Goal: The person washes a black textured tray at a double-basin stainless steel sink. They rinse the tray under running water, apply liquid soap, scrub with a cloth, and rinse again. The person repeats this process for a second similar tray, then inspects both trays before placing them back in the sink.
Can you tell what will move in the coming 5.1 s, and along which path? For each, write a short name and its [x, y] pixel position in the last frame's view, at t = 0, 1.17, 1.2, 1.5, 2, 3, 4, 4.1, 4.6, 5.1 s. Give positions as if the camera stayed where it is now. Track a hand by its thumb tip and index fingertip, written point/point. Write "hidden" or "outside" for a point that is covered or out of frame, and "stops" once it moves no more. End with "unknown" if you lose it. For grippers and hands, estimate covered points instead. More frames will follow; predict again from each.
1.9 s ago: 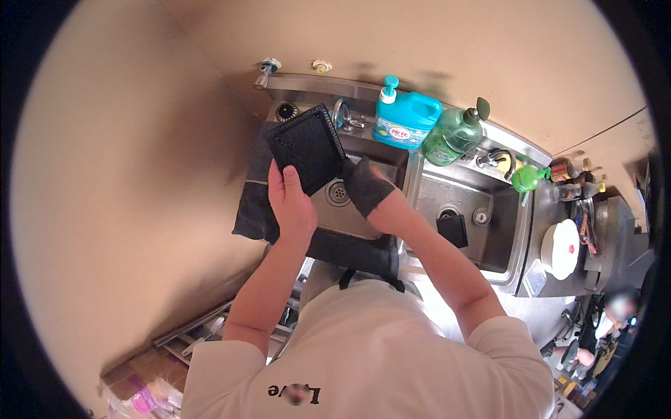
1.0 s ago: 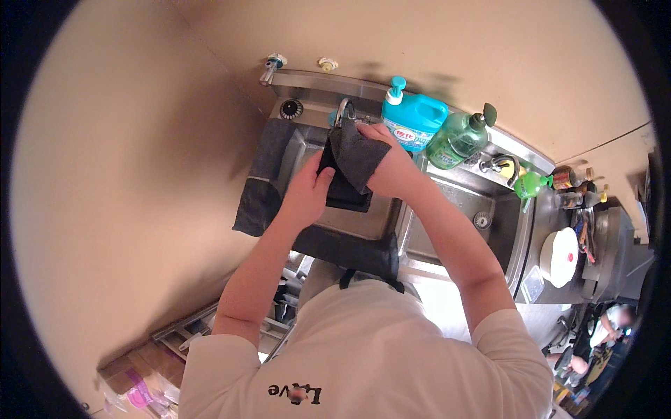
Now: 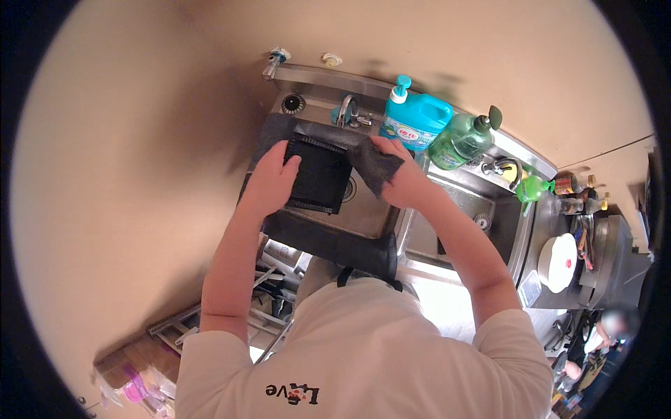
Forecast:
black textured square tray: [318, 175] [325, 186] [332, 194] [312, 177] [314, 177] [328, 176] [341, 192] [346, 196] [321, 170] [327, 172]
dark gray cleaning cloth: [372, 166] [365, 174] [351, 170] [365, 168] [369, 164] [355, 157] [355, 166] [346, 162] [375, 170] [374, 160]
left hand: [298, 157]/[292, 148] [310, 167]/[305, 158] [314, 168]/[309, 159] [292, 161]/[287, 153] [294, 163]/[289, 154] [309, 161]/[304, 152] [322, 167]/[319, 159] [327, 166]/[324, 157] [296, 157]/[289, 148] [308, 164]/[302, 154]
right hand: [374, 178]/[364, 151] [367, 183]/[351, 157] [361, 181]/[345, 155] [367, 182]/[354, 157] [370, 175]/[360, 138] [359, 170]/[344, 138] [358, 179]/[346, 139] [353, 177]/[343, 136] [377, 187]/[371, 154] [374, 175]/[370, 154]

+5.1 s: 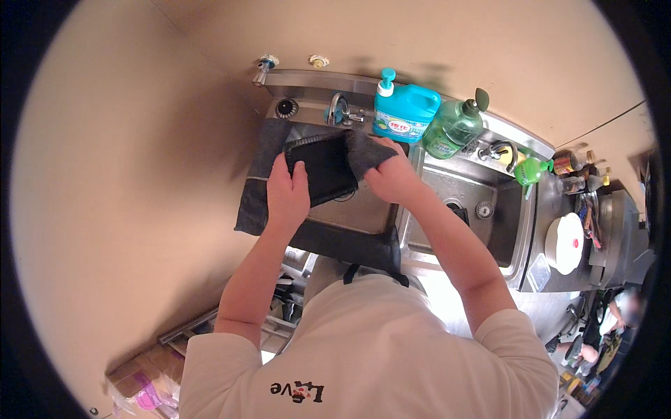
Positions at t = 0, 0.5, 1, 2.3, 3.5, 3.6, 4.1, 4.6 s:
black textured square tray: [321, 169] [322, 166] [299, 152] [330, 187] [331, 181] [332, 178] [324, 174] [314, 173]
dark gray cleaning cloth: [366, 153] [367, 149] [357, 174] [348, 167] [339, 157] [339, 155] [349, 154] [361, 153]
left hand: [301, 162]/[295, 153] [300, 161]/[294, 155] [280, 162]/[273, 153] [318, 164]/[313, 161] [314, 159]/[309, 156] [314, 157]/[308, 156] [304, 157]/[302, 156] [292, 158]/[289, 156]
right hand: [367, 167]/[361, 148] [366, 167]/[360, 152] [355, 190]/[352, 184] [361, 177]/[356, 159] [352, 170]/[348, 155] [351, 168]/[349, 154] [360, 166]/[359, 152] [365, 168]/[360, 155]

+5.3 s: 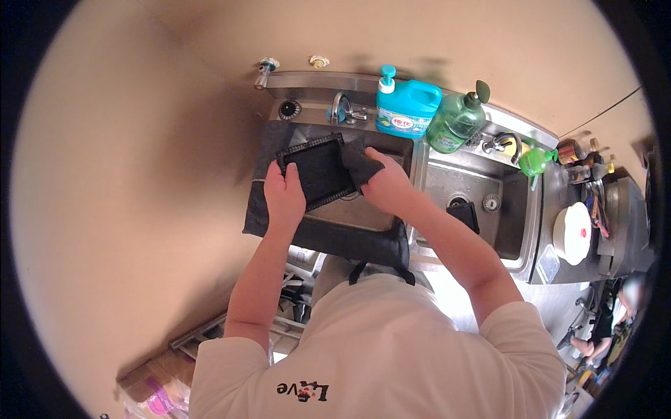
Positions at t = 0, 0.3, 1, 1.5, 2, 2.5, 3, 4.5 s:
black textured square tray: [317, 173] [318, 175] [306, 162] [307, 158] [313, 156] [310, 154] [324, 168] [304, 157]
dark gray cleaning cloth: [360, 162] [359, 152] [355, 156] [358, 159] [362, 156] [358, 148] [358, 138] [356, 161]
left hand: [292, 165]/[290, 162] [291, 165]/[288, 164] [284, 160]/[282, 160] [286, 157]/[283, 156] [290, 154]/[287, 152] [285, 152]/[283, 147] [297, 161]/[292, 156] [282, 159]/[279, 154]
right hand: [361, 179]/[363, 179] [362, 175]/[363, 171] [365, 184]/[370, 190] [370, 186]/[376, 191] [368, 180]/[371, 182] [371, 176]/[360, 162] [359, 162]/[355, 155] [368, 182]/[368, 182]

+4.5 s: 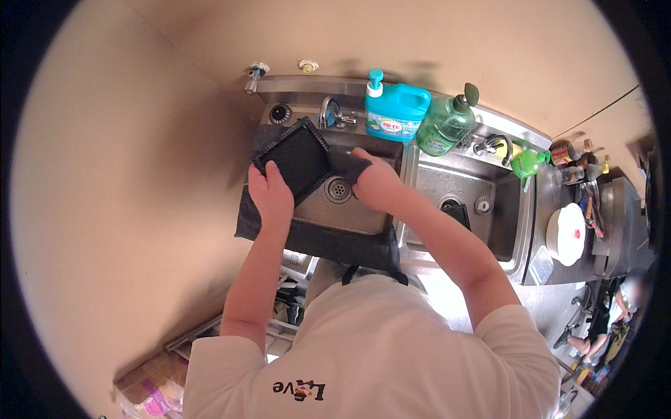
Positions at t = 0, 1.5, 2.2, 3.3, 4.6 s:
black textured square tray: [294, 161] [317, 151] [317, 157] [328, 176] [328, 169]
dark gray cleaning cloth: [346, 164] [336, 182] [329, 190] [315, 179] [317, 182]
left hand: [271, 163]/[269, 159] [282, 159]/[286, 148] [287, 160]/[291, 153] [292, 169]/[304, 164] [298, 168]/[306, 161]
right hand: [358, 186]/[358, 185] [345, 198]/[338, 182] [346, 198]/[340, 185] [329, 204]/[331, 203] [325, 199]/[316, 180]

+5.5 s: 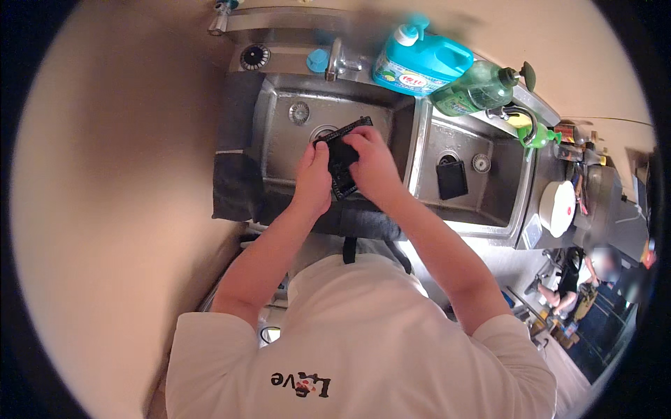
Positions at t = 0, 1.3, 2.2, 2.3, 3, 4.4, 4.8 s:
black textured square tray: [349, 157] [321, 147] [322, 152] [321, 153] [328, 156] [335, 159] [336, 157]
dark gray cleaning cloth: [343, 155] [260, 100] [320, 119] stops
left hand: [319, 142]/[331, 139] [287, 134]/[299, 133] [304, 155]/[306, 135] [304, 156]/[306, 135] [315, 155]/[318, 140] [326, 151]/[328, 143] [328, 141]/[330, 137]
right hand: [356, 160]/[347, 140] [311, 159]/[306, 155] [367, 79]/[370, 54] [368, 79]/[370, 56] [365, 89]/[370, 69] [324, 107]/[326, 109] [348, 114]/[350, 115]

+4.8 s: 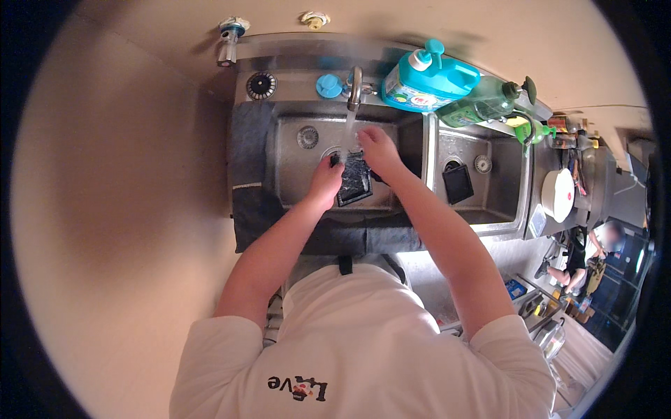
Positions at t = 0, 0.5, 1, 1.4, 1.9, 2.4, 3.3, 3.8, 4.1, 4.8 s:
black textured square tray: [350, 178] [370, 169] [361, 150] [333, 144] [322, 142] [362, 139] [331, 165] [359, 172] [345, 176] [389, 169]
left hand: [341, 164]/[342, 159] [343, 150]/[351, 153] [341, 144]/[345, 140] [316, 147]/[318, 137] [305, 149]/[305, 140] [335, 140]/[342, 140] [350, 185]/[341, 161] [348, 148]/[341, 141] [333, 155]/[336, 149] [371, 165]/[360, 143]
right hand: [359, 136]/[360, 136] [387, 165]/[387, 161] [382, 147]/[378, 149] [348, 152]/[350, 146] [349, 151]/[347, 145] [379, 153]/[386, 144] [349, 155]/[344, 157] [383, 159]/[375, 158] [364, 155]/[356, 163] [413, 156]/[408, 161]

